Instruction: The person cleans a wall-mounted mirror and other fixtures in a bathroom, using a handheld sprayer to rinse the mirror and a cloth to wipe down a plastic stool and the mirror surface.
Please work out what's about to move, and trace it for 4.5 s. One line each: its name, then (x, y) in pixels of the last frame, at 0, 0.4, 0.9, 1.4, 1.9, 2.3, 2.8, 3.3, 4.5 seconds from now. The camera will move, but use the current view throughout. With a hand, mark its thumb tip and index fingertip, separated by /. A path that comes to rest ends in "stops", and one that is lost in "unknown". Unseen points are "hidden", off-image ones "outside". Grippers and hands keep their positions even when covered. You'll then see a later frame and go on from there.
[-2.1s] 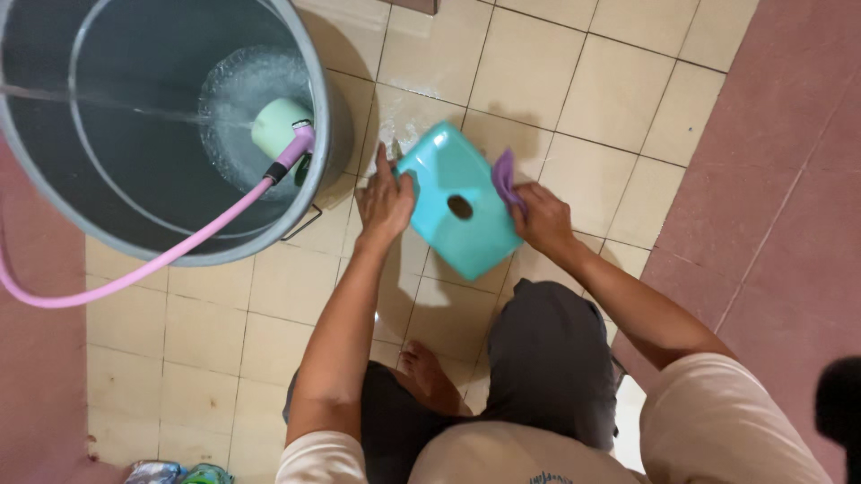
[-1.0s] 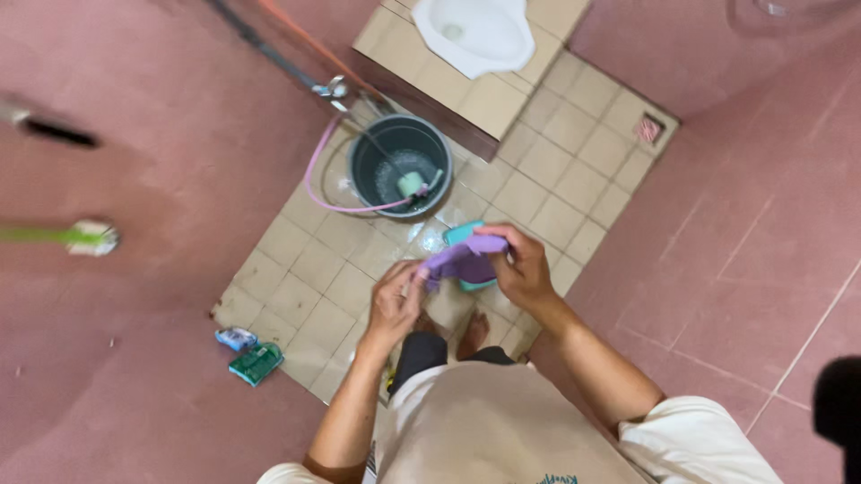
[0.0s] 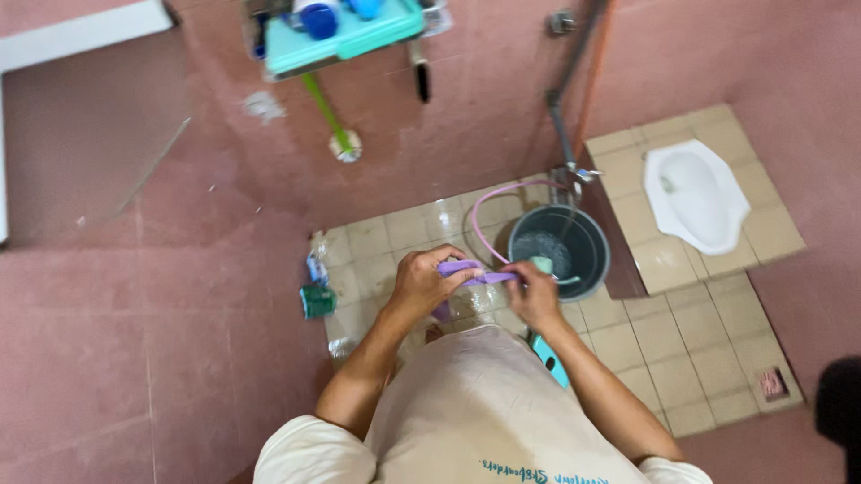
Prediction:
purple cloth: (474, 274) (432, 254) (430, 245) (434, 186) (440, 200) (422, 218) (453, 227) (419, 220) (374, 244)
left hand: (470, 270)/(468, 259) (449, 248)/(446, 237) (418, 231)/(411, 222) (425, 210)/(412, 199) (415, 189)/(406, 182) (397, 198)/(388, 203) (454, 217)/(463, 213) (444, 227)/(436, 213) (393, 252)/(384, 253)
right hand: (516, 280)/(508, 266) (458, 283)/(449, 237) (443, 245)/(441, 234) (455, 175)/(442, 132) (454, 239)/(417, 190) (428, 234)/(400, 207) (422, 211)/(420, 203) (403, 195)/(396, 193) (370, 226)/(358, 228)

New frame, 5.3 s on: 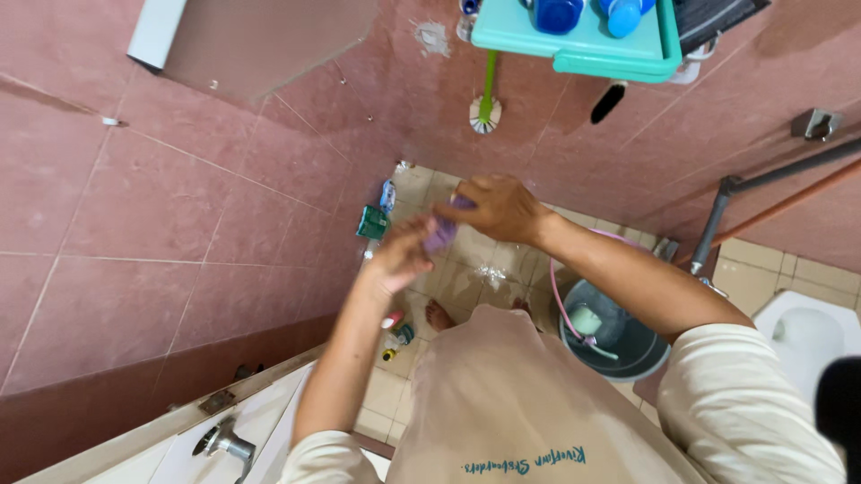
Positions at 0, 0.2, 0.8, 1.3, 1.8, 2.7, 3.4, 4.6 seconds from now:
purple cloth: (443, 229) (451, 257) (429, 238) (433, 219) (440, 266) (447, 207) (471, 254) (222, 26)
left hand: (433, 229)/(437, 220) (454, 263)/(471, 252) (436, 257)/(418, 257) (426, 212)/(417, 210) (448, 277)/(461, 258) (431, 173)/(416, 185) (459, 251)/(458, 231) (193, 37)/outside
right hand: (463, 216)/(437, 212) (454, 231)/(418, 232) (451, 227)/(456, 216) (432, 230)/(433, 234) (454, 252)/(429, 256) (442, 228)/(450, 219) (474, 266)/(471, 241) (250, 49)/outside

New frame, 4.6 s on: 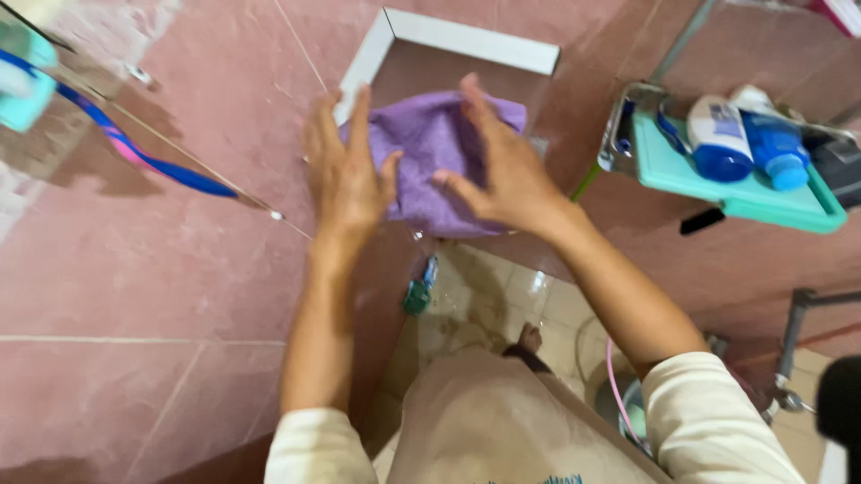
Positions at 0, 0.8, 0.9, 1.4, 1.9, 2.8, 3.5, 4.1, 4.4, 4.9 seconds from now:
purple cloth: (433, 161) (429, 93) (439, 86) (464, 141) (390, 129) (451, 147) (365, 153) (257, 92) (384, 58) outside
left hand: (399, 165)/(369, 113) (426, 94)/(415, 61) (438, 87)/(427, 49) (467, 166)/(467, 123) (393, 159)/(381, 133) (470, 197)/(465, 144) (354, 197)/(329, 160) (274, 240)/(244, 233) (286, 236)/(255, 232) (280, 239)/(256, 237)
right hand: (454, 182)/(474, 113) (426, 86)/(425, 60) (443, 84)/(445, 57) (479, 155)/(489, 117) (384, 153)/(373, 107) (470, 186)/(477, 146) (344, 196)/(333, 147) (252, 72)/(258, 6) (344, 61)/(377, 32) (311, 2)/outside

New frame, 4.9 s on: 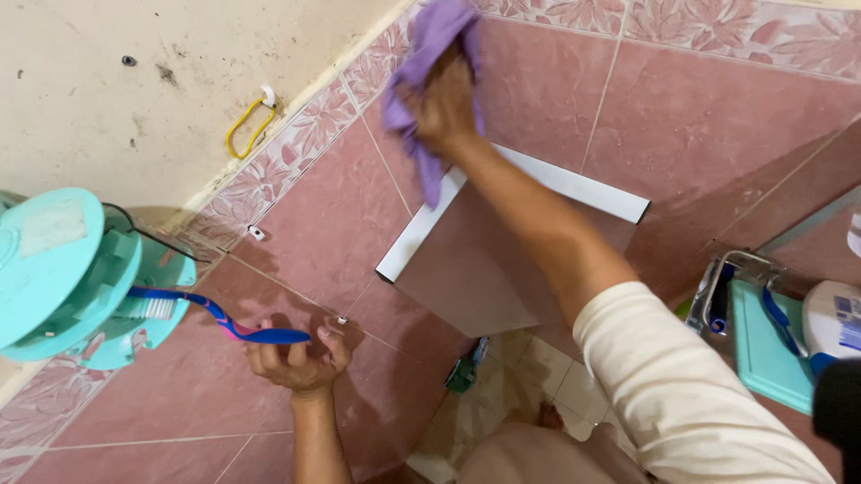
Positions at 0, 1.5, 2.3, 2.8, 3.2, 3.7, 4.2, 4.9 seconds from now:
purple cloth: (433, 83) (484, 113) (602, 196) (458, 253) (524, 178) (568, 267) (479, 311) (542, 245)
left hand: (323, 328)/(302, 328) (322, 326)/(315, 328) (313, 317)/(306, 318) (318, 310)/(310, 307) (319, 310)/(312, 309) (313, 305)/(309, 305) (422, 316)/(417, 294) (372, 353)/(355, 337)
right hand: (396, 98)/(426, 49) (456, 146)/(465, 96) (561, 176)/(558, 169) (394, 294)/(397, 244) (464, 216)/(457, 178) (514, 297)/(529, 255) (547, 289)/(480, 275) (422, 290)/(430, 233)

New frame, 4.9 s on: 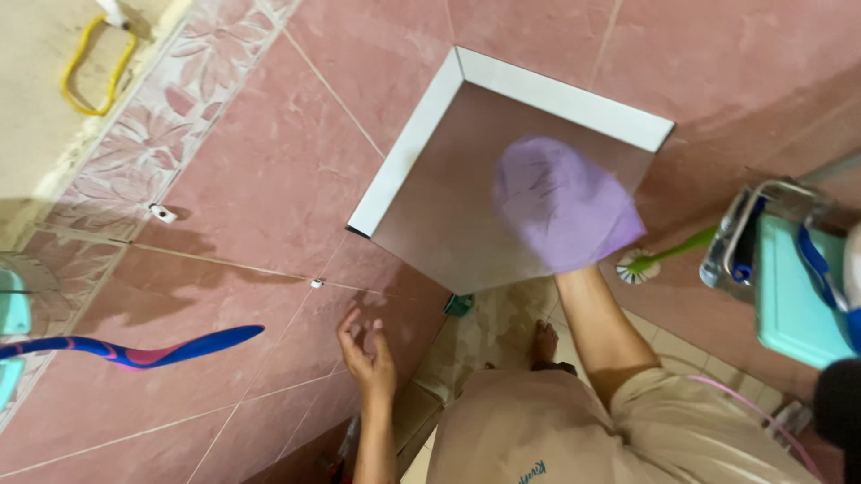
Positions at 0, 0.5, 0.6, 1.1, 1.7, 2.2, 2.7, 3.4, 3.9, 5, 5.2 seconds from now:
purple cloth: (565, 202) (508, 150) (534, 171) (491, 287) (470, 290) (581, 250) (566, 384) (593, 396) (680, 450) (722, 482) outside
left hand: (377, 322)/(358, 306) (396, 335)/(388, 322) (402, 328)/(395, 316) (445, 303)/(452, 298) (441, 296)/(457, 300) (474, 326)/(478, 315) (490, 350)/(492, 338) (491, 397)/(496, 386) (644, 409)/(627, 406) outside/(676, 447) outside/(674, 477)
right hand: (428, 258)/(433, 192) (431, 171)/(435, 110) (442, 182)/(446, 123) (505, 242)/(519, 189) (485, 302)/(490, 267) (608, 256)/(604, 237) (615, 360)/(600, 332) (691, 401)/(679, 373) (710, 426)/(713, 394) outside/(772, 465) outside/(776, 469)

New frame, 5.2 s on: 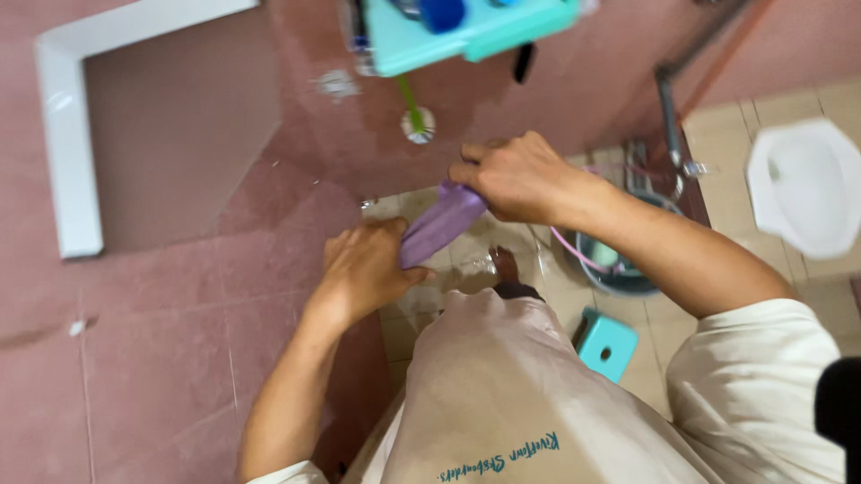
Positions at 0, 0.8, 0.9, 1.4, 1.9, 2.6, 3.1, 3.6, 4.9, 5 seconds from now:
purple cloth: (440, 225) (439, 204) (424, 210) (377, 223) (281, 268) (302, 254) (302, 232) (342, 229) (315, 234) (314, 227)
left hand: (425, 275)/(405, 245) (443, 238)/(428, 195) (444, 226)/(442, 196) (338, 230)/(356, 224) (190, 309)/(226, 279) (318, 264)/(323, 257) (301, 246)/(290, 221) (356, 238)/(347, 237) (318, 240)/(312, 243) (299, 229)/(295, 230)
right hand: (486, 195)/(464, 183) (456, 219)/(431, 195) (445, 211)/(422, 190) (412, 276)/(357, 205) (288, 247)/(295, 227) (318, 237)/(314, 226) (325, 228)/(311, 207) (343, 219)/(330, 213) (342, 231)/(339, 221) (336, 237)/(339, 226)

